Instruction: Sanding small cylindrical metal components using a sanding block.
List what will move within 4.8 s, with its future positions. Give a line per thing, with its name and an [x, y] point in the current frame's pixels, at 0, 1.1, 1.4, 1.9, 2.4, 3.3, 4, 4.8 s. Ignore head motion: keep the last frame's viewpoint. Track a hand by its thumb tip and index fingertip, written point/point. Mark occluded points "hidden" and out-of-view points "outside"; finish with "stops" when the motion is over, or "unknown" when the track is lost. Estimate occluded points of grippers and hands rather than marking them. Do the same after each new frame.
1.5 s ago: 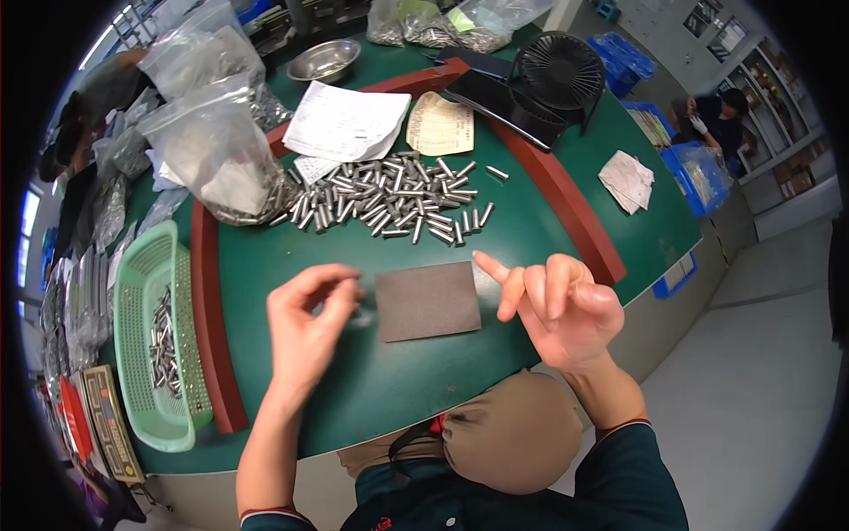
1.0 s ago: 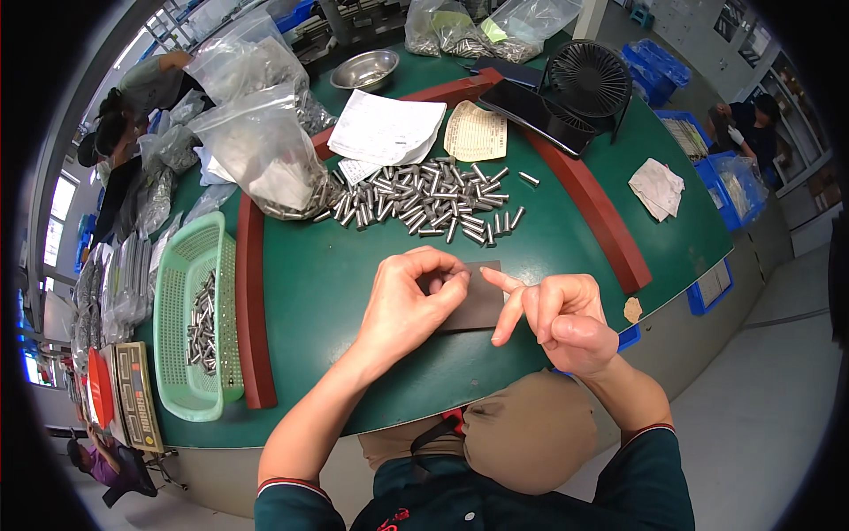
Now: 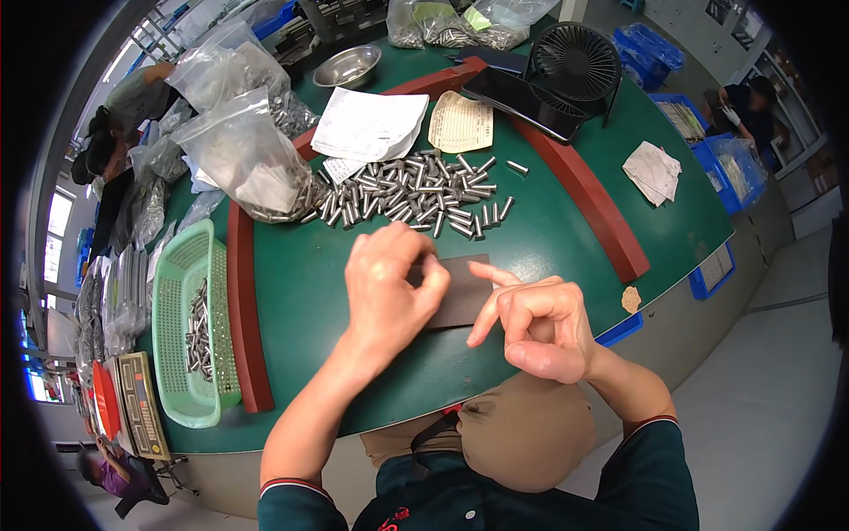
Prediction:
gray-brown sanding block: [454, 293] [592, 246] [601, 232] [613, 236] [601, 236] [592, 242] [585, 238] [398, 165]
small metal cylinder pin: hidden hidden hidden hidden hidden hidden [352, 234] [325, 260]
left hand: [420, 260]/[419, 261] [438, 248]/[434, 240] [424, 250]/[416, 248] [433, 239]/[422, 238] [448, 204]/[451, 188] [435, 216]/[420, 205] [335, 241]/[343, 246] [308, 270]/[306, 257]
right hand: [502, 356]/[522, 354] [596, 305]/[639, 214] [610, 293]/[640, 207] [609, 293]/[635, 219] [606, 290]/[616, 227] [600, 293]/[606, 231] [589, 289]/[602, 227] [405, 206]/[423, 135]

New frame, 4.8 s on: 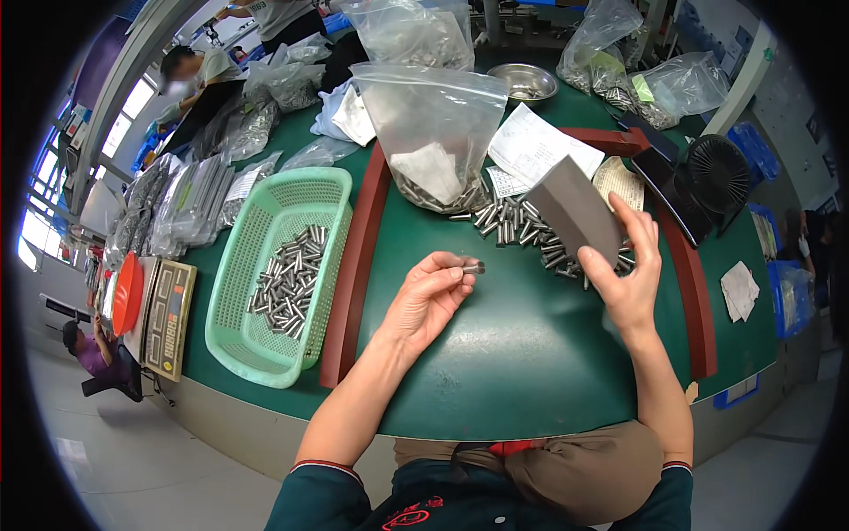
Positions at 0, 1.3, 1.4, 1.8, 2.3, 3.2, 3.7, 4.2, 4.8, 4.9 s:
gray-brown sanding block: [574, 212] [544, 239] [514, 267] [498, 264] [488, 262] [532, 224] [488, 268] [459, 312] [484, 264] [504, 248]
small metal cylinder pin: [472, 268] [472, 268] hidden hidden hidden [473, 281] hidden hidden hidden [474, 287]
left hand: [452, 271]/[452, 257] [454, 271]/[468, 263] [457, 266]/[470, 256] [465, 283]/[472, 271] [464, 285]/[472, 272] [463, 279]/[470, 278] [462, 277]/[468, 268] [454, 271]/[466, 266] [449, 290]/[468, 271] [451, 278]/[466, 260]
right hand: [576, 255]/[608, 199] [538, 294]/[559, 233] [524, 316]/[538, 250] [510, 301]/[528, 237] [506, 300]/[520, 236] [523, 272]/[550, 217] [502, 309]/[517, 246] [491, 336]/[498, 273] [499, 306]/[512, 241] [503, 308]/[516, 244]

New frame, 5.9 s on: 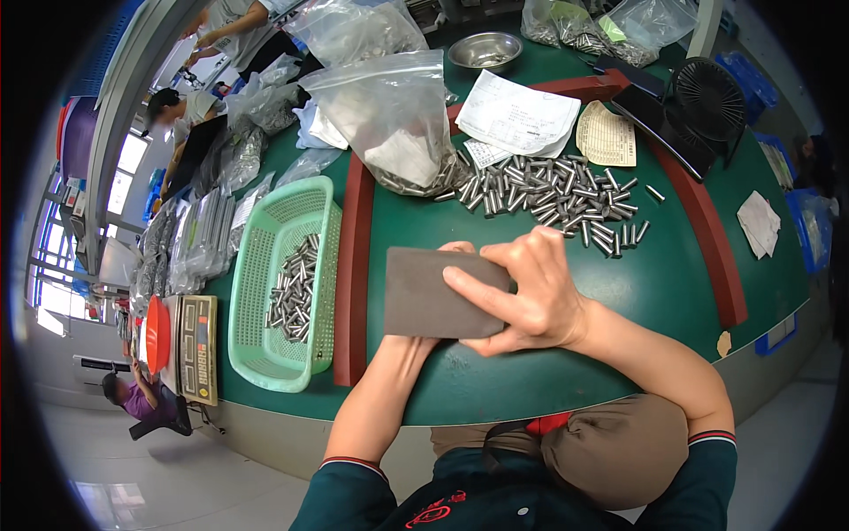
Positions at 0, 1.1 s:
gray-brown sanding block: [444, 293] [503, 189]
right hand: [478, 309]/[468, 244] [506, 252]/[517, 185]

